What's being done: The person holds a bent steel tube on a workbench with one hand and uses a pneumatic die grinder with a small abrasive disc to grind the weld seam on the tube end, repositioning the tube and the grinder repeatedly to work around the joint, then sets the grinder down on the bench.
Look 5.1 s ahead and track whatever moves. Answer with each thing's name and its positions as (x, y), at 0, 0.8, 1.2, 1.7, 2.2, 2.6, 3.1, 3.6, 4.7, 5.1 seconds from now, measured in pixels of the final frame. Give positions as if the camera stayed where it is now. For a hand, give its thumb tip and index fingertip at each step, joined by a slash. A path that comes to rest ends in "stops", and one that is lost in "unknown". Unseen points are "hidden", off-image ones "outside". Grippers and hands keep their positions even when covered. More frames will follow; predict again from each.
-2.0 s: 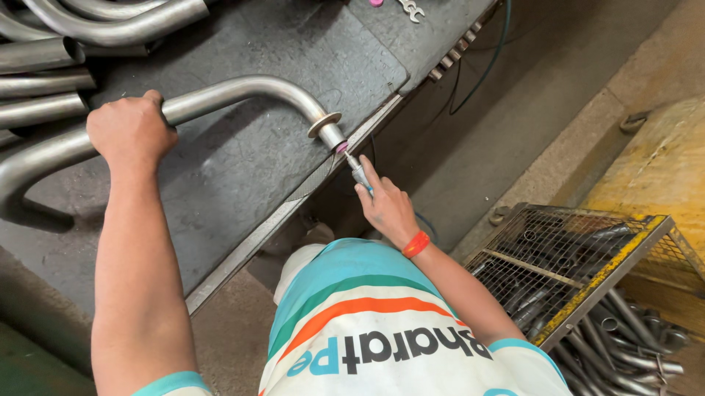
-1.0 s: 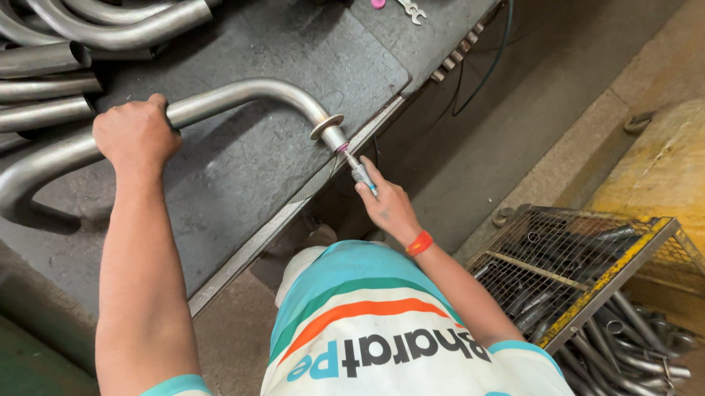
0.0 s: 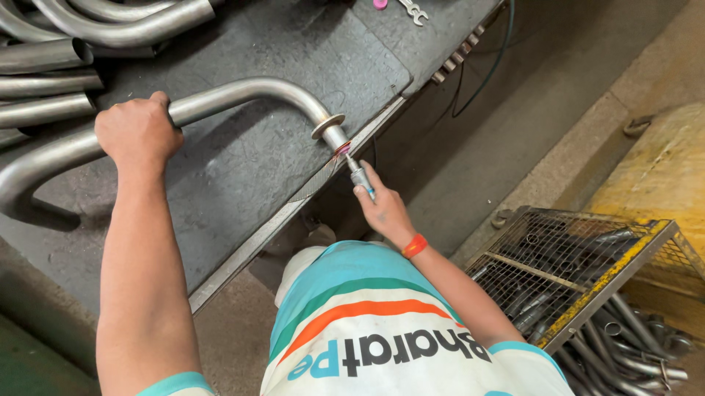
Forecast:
right hand: (359, 184)/(366, 155) (358, 187)/(362, 161) (358, 188)/(362, 162) (358, 187)/(361, 161) (359, 186)/(364, 157) (357, 187)/(362, 159) (354, 201)/(354, 168) (363, 182)/(368, 152) (359, 183)/(363, 159) (351, 190)/(353, 159)

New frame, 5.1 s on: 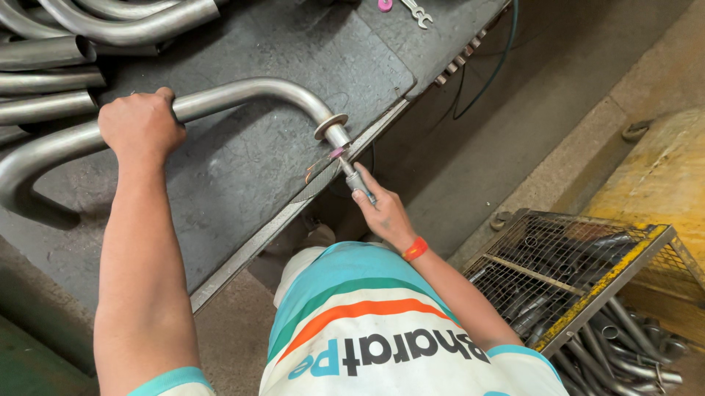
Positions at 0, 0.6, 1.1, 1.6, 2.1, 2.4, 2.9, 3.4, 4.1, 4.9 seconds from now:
pneumatic die grinder with pink disc: (357, 183) (367, 175) (360, 180) (350, 186) (364, 178) (355, 182) (351, 186) (369, 187) (354, 162) (354, 161)
right hand: (356, 193)/(358, 163) (366, 183)/(369, 160) (360, 190)/(363, 161) (350, 194)/(351, 167) (362, 184)/(365, 161) (355, 193)/(357, 163) (350, 194)/(351, 167) (368, 196)/(374, 168) (349, 164)/(353, 160) (352, 163)/(355, 155)

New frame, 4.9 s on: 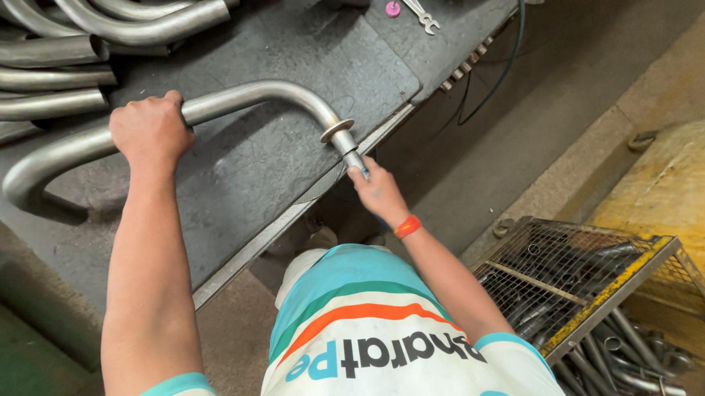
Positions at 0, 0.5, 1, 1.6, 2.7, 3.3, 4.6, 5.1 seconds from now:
right hand: (355, 166)/(358, 158) (356, 167)/(356, 161) (355, 166)/(353, 165) (357, 166)/(360, 154) (357, 172)/(370, 148) (355, 166)/(364, 152) (355, 168)/(363, 154) (356, 171)/(357, 158)

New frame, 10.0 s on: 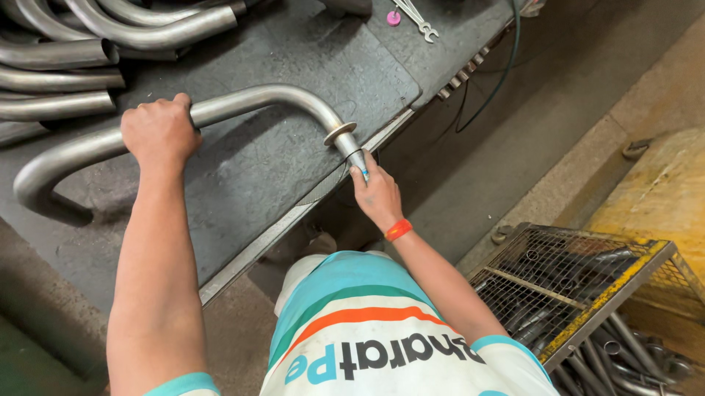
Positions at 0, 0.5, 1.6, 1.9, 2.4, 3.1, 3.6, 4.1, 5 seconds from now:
bent steel tube with flange: (213, 110) (212, 110) (212, 110) (212, 109) (212, 111) (212, 113) (183, 89) (136, 92) (190, 137)
pneumatic die grinder with pink disc: (358, 163) (358, 164) (358, 166) (357, 164) (358, 163) (367, 170) (435, 206) (450, 187) (389, 156)
left hand: (184, 131)/(178, 120) (183, 130)/(179, 118) (180, 129)/(179, 119) (183, 130)/(178, 119) (184, 133)/(179, 120) (183, 132)/(180, 119) (149, 122)/(142, 115) (148, 74)/(122, 59) (206, 144)/(190, 120)
right hand: (353, 168)/(364, 150) (357, 167)/(353, 163) (355, 171)/(357, 161) (355, 169)/(364, 153) (354, 167)/(363, 158) (366, 177)/(364, 169) (428, 212)/(431, 198) (429, 194)/(448, 176) (372, 168)/(392, 152)

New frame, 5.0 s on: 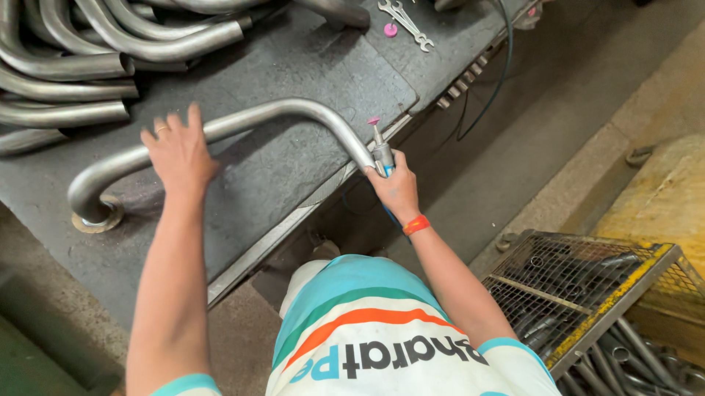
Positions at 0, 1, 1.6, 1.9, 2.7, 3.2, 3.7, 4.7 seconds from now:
bent steel tube with flange: (193, 139) (203, 128) stops
pneumatic die grinder with pink disc: (383, 157) (394, 213) (386, 217) stops
left hand: (207, 146)/(193, 122) (179, 138)/(181, 135) stops
right hand: (367, 168)/(387, 153) (387, 224)/(402, 194) (383, 228)/(389, 198) stops

